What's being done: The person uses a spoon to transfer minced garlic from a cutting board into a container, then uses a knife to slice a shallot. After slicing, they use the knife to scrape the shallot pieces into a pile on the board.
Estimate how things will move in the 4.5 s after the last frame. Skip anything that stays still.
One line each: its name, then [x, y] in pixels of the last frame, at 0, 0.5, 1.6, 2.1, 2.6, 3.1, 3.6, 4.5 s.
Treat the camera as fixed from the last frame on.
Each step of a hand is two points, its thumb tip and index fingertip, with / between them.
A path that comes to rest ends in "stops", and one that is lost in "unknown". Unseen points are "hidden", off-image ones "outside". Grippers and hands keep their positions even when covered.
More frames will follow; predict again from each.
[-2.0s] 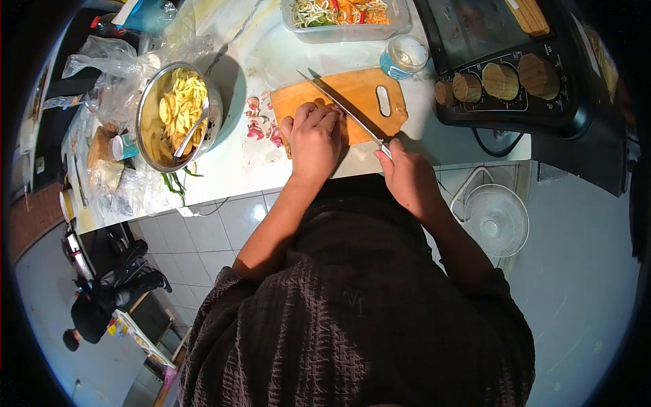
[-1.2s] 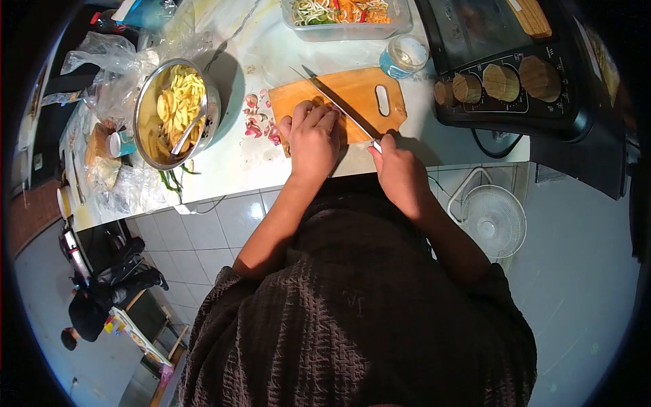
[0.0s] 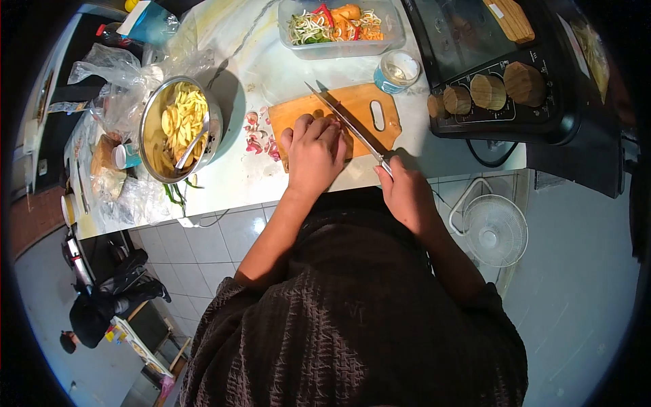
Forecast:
kitchen knife: [355, 127] [352, 129] [350, 131] [356, 136] [366, 129] [362, 127] [359, 127] [354, 110]
left hand: [340, 136]/[337, 124] [337, 136]/[333, 125] [316, 135]/[313, 127] [301, 130]/[299, 118] [321, 129]/[324, 104] [320, 135]/[326, 102] [329, 139]/[336, 104] [315, 122]/[320, 87]
right hand: [378, 166]/[392, 171] [375, 166]/[389, 170] [375, 165]/[389, 164] [379, 172]/[393, 172] [392, 161]/[406, 165] [390, 153]/[404, 155] [388, 147]/[403, 144] [380, 130]/[395, 129]

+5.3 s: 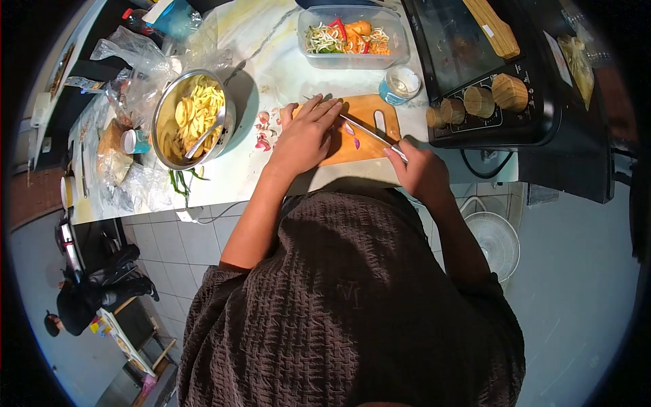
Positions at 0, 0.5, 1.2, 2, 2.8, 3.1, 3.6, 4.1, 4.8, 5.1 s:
left hand: [326, 128]/[339, 102] [320, 135]/[338, 105] [322, 127]/[336, 101] [317, 131]/[333, 100] [319, 130]/[334, 102] [315, 130]/[335, 101] [317, 131]/[338, 103] [312, 136]/[332, 104] [316, 137]/[333, 107] [311, 145]/[325, 110]

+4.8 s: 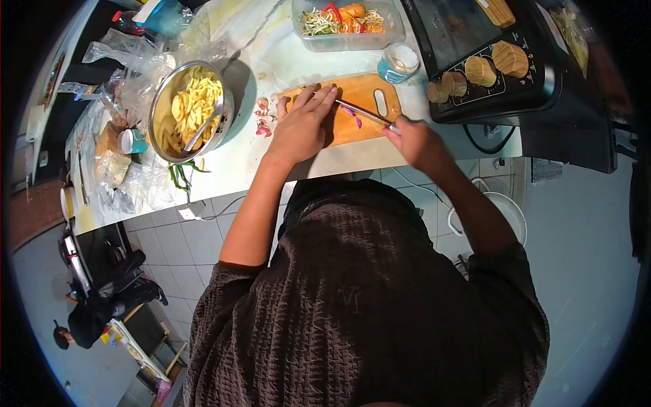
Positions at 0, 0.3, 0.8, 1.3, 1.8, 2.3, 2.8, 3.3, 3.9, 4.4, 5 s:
left hand: [317, 118]/[333, 87] [313, 127]/[325, 90] [317, 135]/[332, 94] [316, 131]/[334, 91] [315, 128]/[327, 92] [314, 133]/[331, 91] [315, 130]/[334, 88] [311, 135]/[329, 94] [315, 134]/[331, 93] [317, 141]/[336, 100] [322, 139]/[338, 100]

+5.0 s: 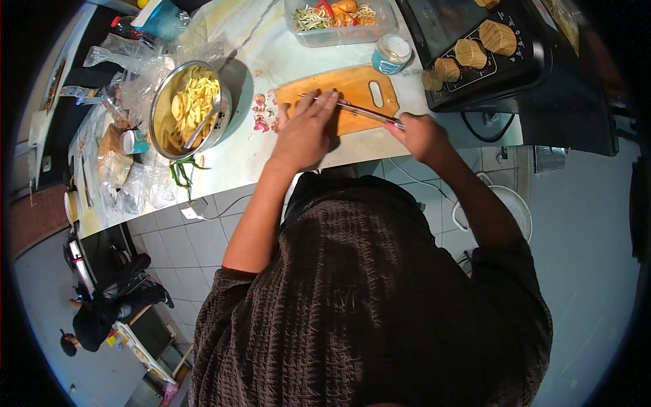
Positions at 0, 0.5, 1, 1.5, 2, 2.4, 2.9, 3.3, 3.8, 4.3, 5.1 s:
kitchen knife: [356, 110] [355, 101] [351, 107] [347, 106] [348, 97] [349, 94] [349, 100] [348, 102] [346, 96] stops
left hand: [318, 131]/[333, 92] [312, 123]/[324, 83] [311, 130]/[325, 87] [311, 127]/[325, 83] [307, 121]/[317, 81] [309, 119]/[318, 79] [308, 123]/[318, 83] [308, 123]/[321, 84] [305, 119]/[317, 79] stops
right hand: [385, 124]/[402, 126] [381, 113]/[399, 112] [378, 121]/[395, 121] [377, 121]/[393, 124] [376, 107]/[395, 105] [377, 105]/[397, 106] [377, 111]/[397, 113] [376, 116]/[394, 115] [374, 107]/[396, 108] stops

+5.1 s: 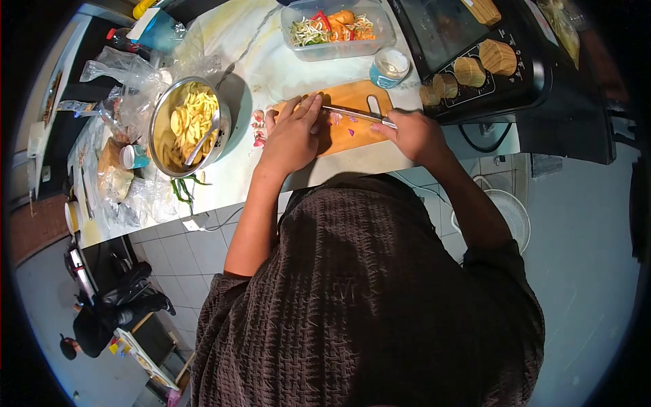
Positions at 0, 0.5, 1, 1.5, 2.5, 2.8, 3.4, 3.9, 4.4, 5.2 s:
kitchen knife: [347, 113] [342, 125] [343, 124] [346, 114] [354, 119] [363, 124] [380, 126] [384, 130] [383, 133] [401, 131]
left hand: [307, 133]/[318, 96] [302, 144]/[316, 106] [303, 145]/[318, 103] [307, 141]/[316, 100] [309, 139]/[318, 109] [327, 122]/[329, 106] [376, 118]/[366, 121] [395, 121]/[384, 122] [377, 136]/[368, 131] [428, 122]/[418, 122]
right hand: [374, 124]/[395, 123] [367, 140]/[388, 142] [370, 139]/[389, 136] [373, 124]/[395, 120] [387, 131]/[396, 118] [428, 153]/[432, 143] [607, 130]/[621, 137] [601, 113]/[607, 114] [605, 129]/[611, 128] [520, 154]/[518, 148]

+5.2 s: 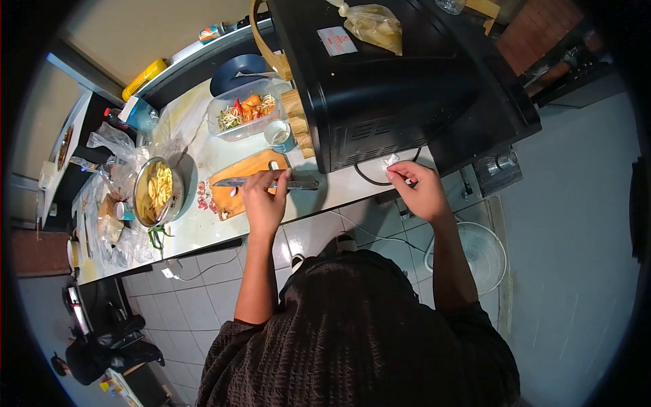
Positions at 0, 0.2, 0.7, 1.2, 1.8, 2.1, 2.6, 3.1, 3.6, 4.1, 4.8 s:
kitchen knife: [267, 183] [267, 184] [260, 183] [255, 178] [253, 190] [255, 192] [254, 194] [253, 180] stops
purple shallot pieces: [272, 184] [272, 184] [272, 184] [272, 184] [263, 185] [260, 186] [253, 185] stops
left hand: [287, 171]/[283, 173] [272, 170]/[270, 172] [234, 182]/[231, 177] [201, 188]/[202, 186] [248, 202]/[246, 181] [249, 201]/[245, 180] [238, 190]/[230, 171] [240, 199]/[233, 176] stops
right hand: [390, 172]/[392, 166] [382, 176]/[382, 169] [312, 195]/[314, 185] [285, 195]/[287, 182] [283, 208]/[283, 198] [283, 209]/[286, 201] [273, 208]/[276, 197] [274, 187]/[282, 182] [280, 191]/[290, 188] [275, 190]/[287, 185] [275, 187]/[285, 183]

